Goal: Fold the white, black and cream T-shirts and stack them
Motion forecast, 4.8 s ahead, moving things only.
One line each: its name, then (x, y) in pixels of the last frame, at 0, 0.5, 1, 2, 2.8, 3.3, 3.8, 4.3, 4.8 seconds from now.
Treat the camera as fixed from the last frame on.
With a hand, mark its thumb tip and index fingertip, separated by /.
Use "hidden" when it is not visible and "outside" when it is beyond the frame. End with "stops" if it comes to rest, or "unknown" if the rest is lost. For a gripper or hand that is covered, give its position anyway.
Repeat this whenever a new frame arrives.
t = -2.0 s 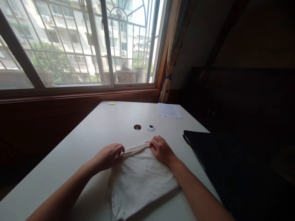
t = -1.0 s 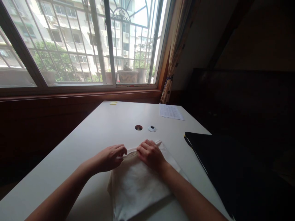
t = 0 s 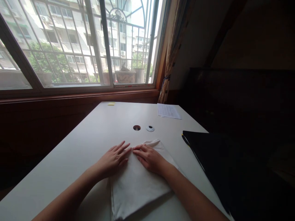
folded cream-white T-shirt: (142, 179) (143, 176) (143, 174) (144, 167) (145, 164) (145, 160) (143, 160) (141, 169) (139, 171)
left hand: (127, 159)/(133, 149) (126, 159)/(128, 146) (118, 150)/(119, 143) (118, 147)/(118, 148) (118, 148)/(117, 147) (118, 145)/(119, 143) (116, 142)/(116, 139) (110, 148)/(118, 142) (125, 160)/(130, 148)
right hand: (138, 158)/(132, 152) (157, 142)/(157, 136) (162, 141)/(162, 137) (156, 143)/(155, 142) (132, 202)/(131, 199) (134, 191)/(134, 188) (133, 187)/(136, 186) (123, 212)/(119, 210) (156, 148)/(155, 146)

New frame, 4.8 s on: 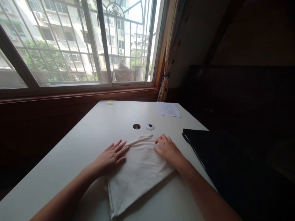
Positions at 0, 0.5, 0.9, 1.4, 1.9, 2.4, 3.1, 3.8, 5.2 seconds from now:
folded cream-white T-shirt: (139, 170) (138, 169) (135, 171) (144, 162) (148, 169) (149, 169) (152, 171) (194, 161) (214, 147)
left hand: (125, 159)/(130, 147) (122, 153)/(126, 142) (110, 140)/(112, 133) (127, 163)/(134, 158) (122, 153)/(126, 150) (122, 153)/(127, 149) (128, 161)/(134, 154) (126, 158)/(133, 151) (126, 157)/(133, 151)
right hand: (156, 147)/(156, 145) (165, 158)/(163, 150) (154, 147)/(156, 145) (157, 142)/(155, 142) (165, 153)/(170, 156) (158, 151)/(158, 140) (158, 140)/(159, 130) (200, 123)/(200, 109) (218, 122)/(217, 114)

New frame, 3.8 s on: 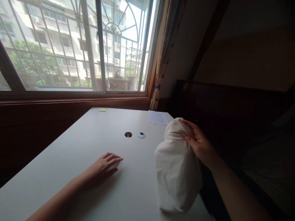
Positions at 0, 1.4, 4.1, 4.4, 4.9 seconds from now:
folded cream-white T-shirt: (178, 168) (198, 154) (205, 165) stops
right hand: (183, 132)/(182, 121) (199, 131)/(199, 124) (202, 145)/(205, 148) (204, 140)/(205, 143) (208, 151)/(209, 145)

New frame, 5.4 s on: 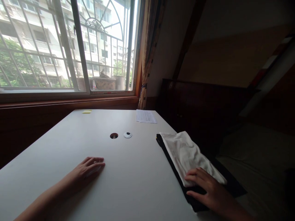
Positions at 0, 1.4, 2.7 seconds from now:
folded cream-white T-shirt: (188, 157) (193, 163) (190, 163)
right hand: (190, 190)/(186, 180) (222, 172)/(225, 171) (177, 137)/(181, 135)

